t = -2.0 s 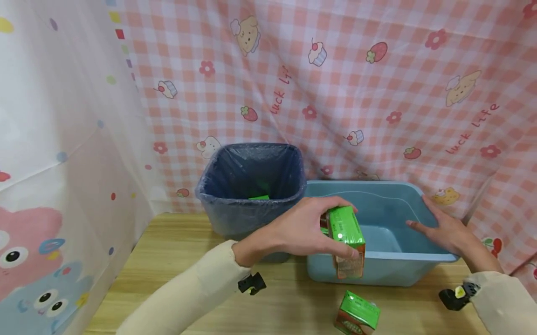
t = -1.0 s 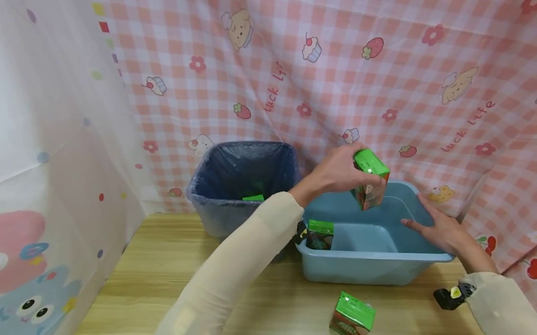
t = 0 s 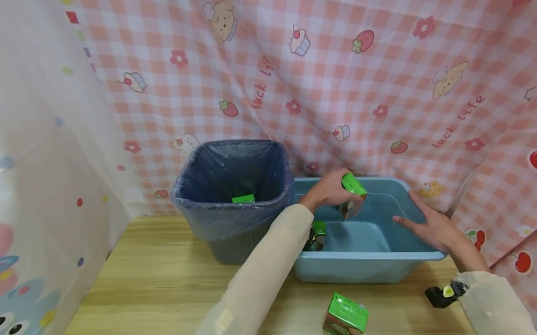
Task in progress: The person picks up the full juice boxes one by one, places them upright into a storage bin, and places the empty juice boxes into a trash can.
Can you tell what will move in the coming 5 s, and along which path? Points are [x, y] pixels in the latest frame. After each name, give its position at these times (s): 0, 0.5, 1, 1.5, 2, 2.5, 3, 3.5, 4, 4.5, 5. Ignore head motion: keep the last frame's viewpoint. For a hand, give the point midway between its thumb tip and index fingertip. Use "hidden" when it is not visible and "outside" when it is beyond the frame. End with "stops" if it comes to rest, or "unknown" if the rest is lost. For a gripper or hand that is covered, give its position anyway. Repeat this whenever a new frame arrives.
green and brown juice box: [352, 195] [349, 208] [344, 216] [343, 221] [340, 225] [337, 229] [336, 231] stops
left hand: [352, 188] [349, 200] [347, 208] [346, 212] [343, 216] [337, 219] [337, 221] [338, 222] [345, 213] [358, 204] [365, 209]

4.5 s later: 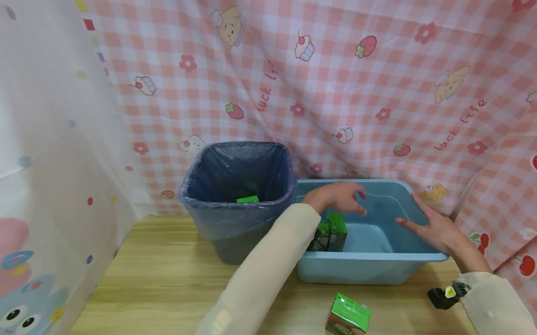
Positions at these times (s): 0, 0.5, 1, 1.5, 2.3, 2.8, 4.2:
left hand: [361, 206] [368, 210] [379, 236] [370, 275] [353, 299] [356, 297] [345, 303]

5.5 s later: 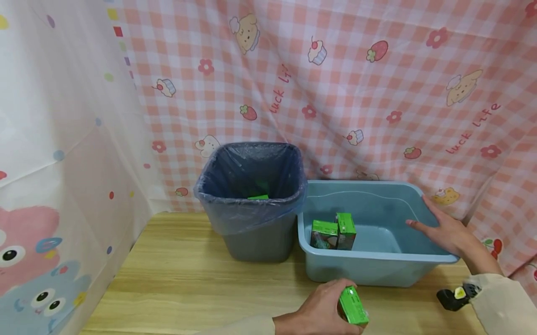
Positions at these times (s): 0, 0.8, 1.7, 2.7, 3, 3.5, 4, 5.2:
green and brown juice box: [353, 308] [361, 306] [378, 266] [380, 202] [378, 194] [375, 191] [367, 198] [367, 219]
left hand: [355, 300] [363, 298] [381, 254] [381, 190] [378, 183] [376, 182] [368, 188] [366, 210]

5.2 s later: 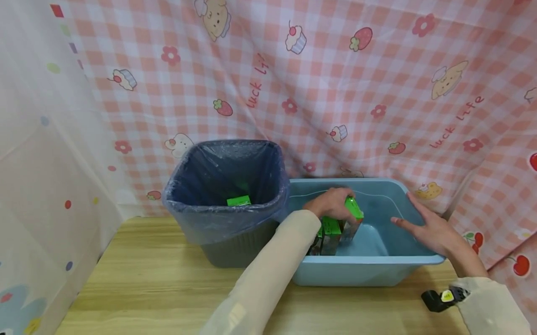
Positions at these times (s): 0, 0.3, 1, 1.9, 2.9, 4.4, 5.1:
green and brown juice box: [352, 219] [352, 221] [350, 225] [347, 230] [347, 231] [342, 236] [342, 236]
left hand: [351, 209] [350, 211] [348, 216] [345, 220] [349, 219] [365, 197] [354, 218]

